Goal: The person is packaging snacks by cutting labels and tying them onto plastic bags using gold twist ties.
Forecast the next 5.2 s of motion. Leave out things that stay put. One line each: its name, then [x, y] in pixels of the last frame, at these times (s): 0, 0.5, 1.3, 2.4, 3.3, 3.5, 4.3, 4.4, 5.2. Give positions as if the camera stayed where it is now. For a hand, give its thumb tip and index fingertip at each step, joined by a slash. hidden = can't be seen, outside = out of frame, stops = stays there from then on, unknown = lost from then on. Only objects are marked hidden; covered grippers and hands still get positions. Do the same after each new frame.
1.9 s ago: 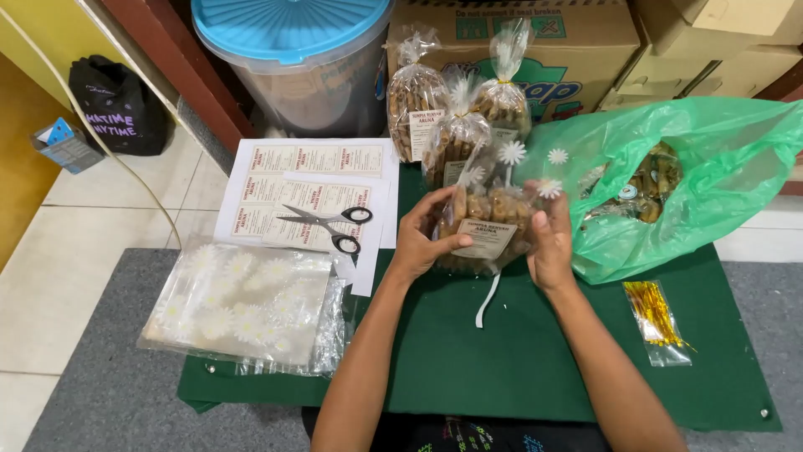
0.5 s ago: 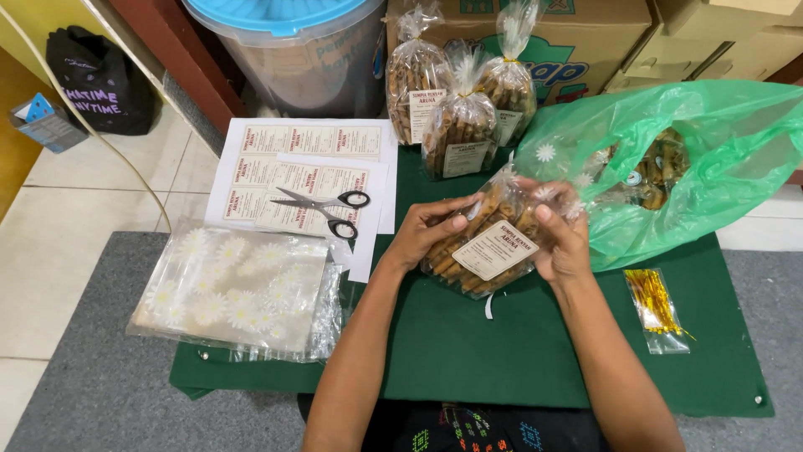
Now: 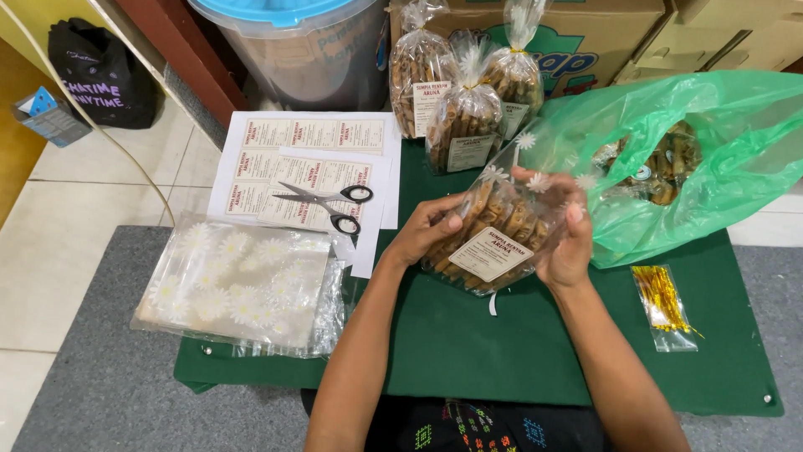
open clear daisy-print bag of snack sticks with label: [497, 231] [480, 215] [493, 201] [492, 197] [492, 190] stops
left hand: [472, 222]/[486, 193] [444, 192]/[465, 190] [482, 220]/[474, 174] [473, 211]/[450, 173] [481, 218]/[457, 170] [479, 215]/[451, 164] [468, 210]/[450, 171] [468, 207]/[450, 170] [464, 202]/[449, 168]
right hand: [577, 204]/[543, 177] [529, 209]/[528, 173] [536, 213]/[531, 171] [541, 186]/[554, 188] stops

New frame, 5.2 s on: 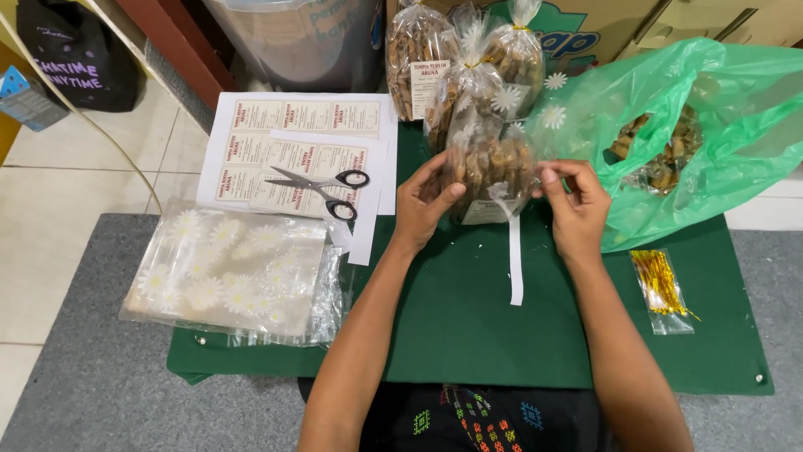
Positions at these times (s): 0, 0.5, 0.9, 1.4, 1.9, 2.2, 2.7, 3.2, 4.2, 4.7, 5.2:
open clear daisy-print bag of snack sticks with label: [492, 169] [500, 171] [508, 177] [497, 177] [505, 183] [499, 179] [513, 183] [523, 189] [521, 192] [518, 195] [516, 206]
left hand: [466, 187]/[450, 152] [486, 185]/[462, 136] [491, 180]/[471, 134] [477, 189]/[455, 141] [510, 177]/[485, 155] [496, 193]/[472, 145] [511, 185]/[494, 153] [545, 189]/[535, 164] [507, 207]/[501, 175] [523, 180]/[512, 162] [527, 169]/[522, 162]
right hand: [548, 171]/[547, 163] [562, 167]/[565, 164] [575, 165]/[578, 156] [556, 182]/[549, 140] [572, 167]/[574, 168] [569, 168]/[566, 162] [516, 195]/[557, 141] [526, 189]/[559, 145] [538, 182]/[553, 139] [552, 175]/[544, 158] [524, 177]/[551, 176]

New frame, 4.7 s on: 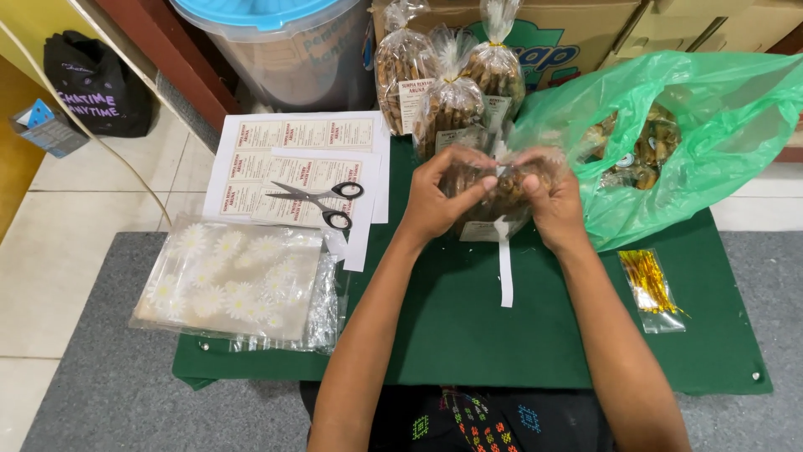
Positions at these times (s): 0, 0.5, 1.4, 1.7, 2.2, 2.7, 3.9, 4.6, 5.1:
open clear daisy-print bag of snack sticks with label: [497, 195] [494, 205] [491, 217] [497, 214] [487, 210] [488, 193] [477, 183] stops
left hand: [499, 180]/[487, 164] [501, 169]/[496, 163] [496, 173]/[490, 161] [496, 158]/[498, 122] [500, 181]/[478, 204] [501, 171]/[496, 153] [483, 147]/[480, 135] [503, 170]/[489, 120] [491, 155]/[477, 124]
right hand: [528, 175]/[522, 161] [501, 178]/[527, 177] [485, 204]/[498, 159] [502, 158]/[508, 155] [495, 157]/[490, 156] [480, 168]/[483, 152] [507, 156]/[522, 143] [500, 156]/[514, 139] [507, 142]/[513, 128]

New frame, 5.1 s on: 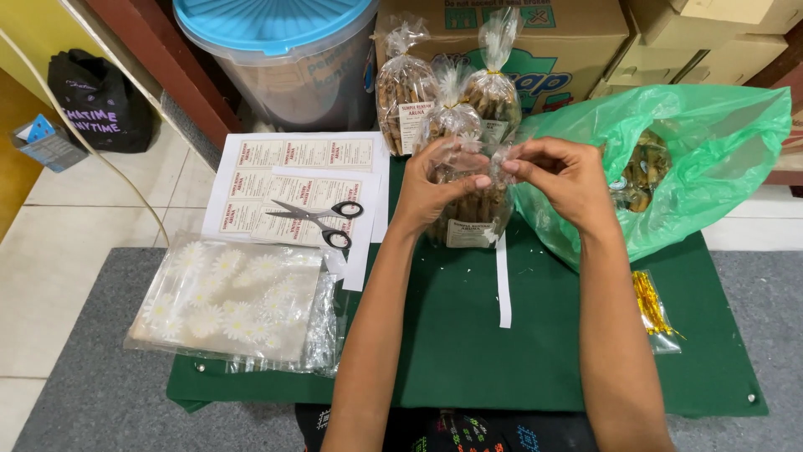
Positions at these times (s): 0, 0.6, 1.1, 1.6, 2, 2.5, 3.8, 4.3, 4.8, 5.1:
open clear daisy-print bag of snack sticks with label: [473, 203] [484, 213] [483, 222] [487, 234] [494, 233] [488, 232] [480, 219] [489, 233] [483, 224] [477, 225]
left hand: [490, 179]/[477, 149] [509, 189]/[484, 188] [487, 156]/[500, 151] [525, 205]/[516, 194] [530, 212]/[517, 201] [521, 210]/[511, 199] [510, 205]/[494, 187] [523, 202]/[507, 197] [515, 203]/[505, 184] [492, 220]/[471, 183]
right hand: [505, 166]/[511, 153] [500, 177]/[507, 174] [506, 166]/[501, 147] [576, 122]/[572, 110] [506, 170]/[514, 160] [466, 233]/[486, 124] [503, 181]/[513, 149] [523, 179]/[533, 148] [483, 225]/[475, 203] [489, 207]/[479, 203]

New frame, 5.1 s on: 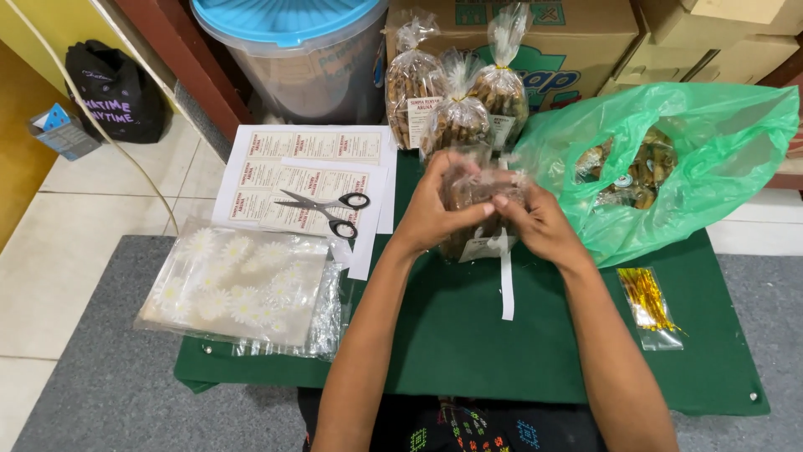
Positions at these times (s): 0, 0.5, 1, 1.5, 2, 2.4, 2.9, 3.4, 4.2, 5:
open clear daisy-print bag of snack sticks with label: [482, 215] [497, 223] [490, 228] [497, 217] [497, 222] [484, 225] [479, 234] [485, 247] [475, 240] [470, 238]
left hand: [496, 210]/[477, 174] [506, 198]/[504, 194] [474, 131]/[471, 87] [492, 183]/[499, 164] [504, 220]/[503, 158] [501, 199]/[520, 145] [489, 205]/[506, 197] [515, 233]/[513, 231] [524, 236]/[518, 226] [516, 219]/[500, 226]
right hand: [494, 198]/[485, 194] [490, 209]/[495, 205] [506, 190]/[497, 182] [516, 186]/[498, 180] [504, 195]/[494, 201] [511, 188]/[504, 181] [502, 180]/[506, 167] [492, 211]/[496, 206] [521, 139]/[504, 197] [511, 174]/[494, 124]

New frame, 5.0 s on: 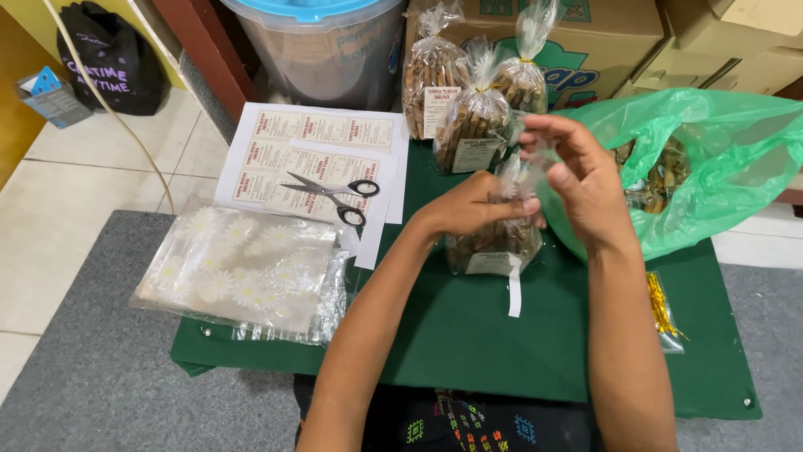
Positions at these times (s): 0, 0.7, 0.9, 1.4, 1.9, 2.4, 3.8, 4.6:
open clear daisy-print bag of snack sticks with label: [496, 232] [487, 231] [489, 229] [495, 231] [503, 236] [508, 237] [505, 233] [514, 236]
left hand: [547, 216]/[526, 221] [516, 203]/[521, 172] [527, 228]/[541, 170] [536, 235]/[536, 195] [550, 228]/[534, 227] [565, 239]/[556, 221] [489, 198]/[479, 126] [526, 232]/[540, 216]
right hand: [552, 168]/[530, 116] [523, 230]/[516, 198] [529, 224]/[524, 203] [540, 204]/[544, 198] [574, 206]/[559, 163] [548, 165]/[521, 189] [501, 209]/[482, 208] [516, 214]/[483, 179]

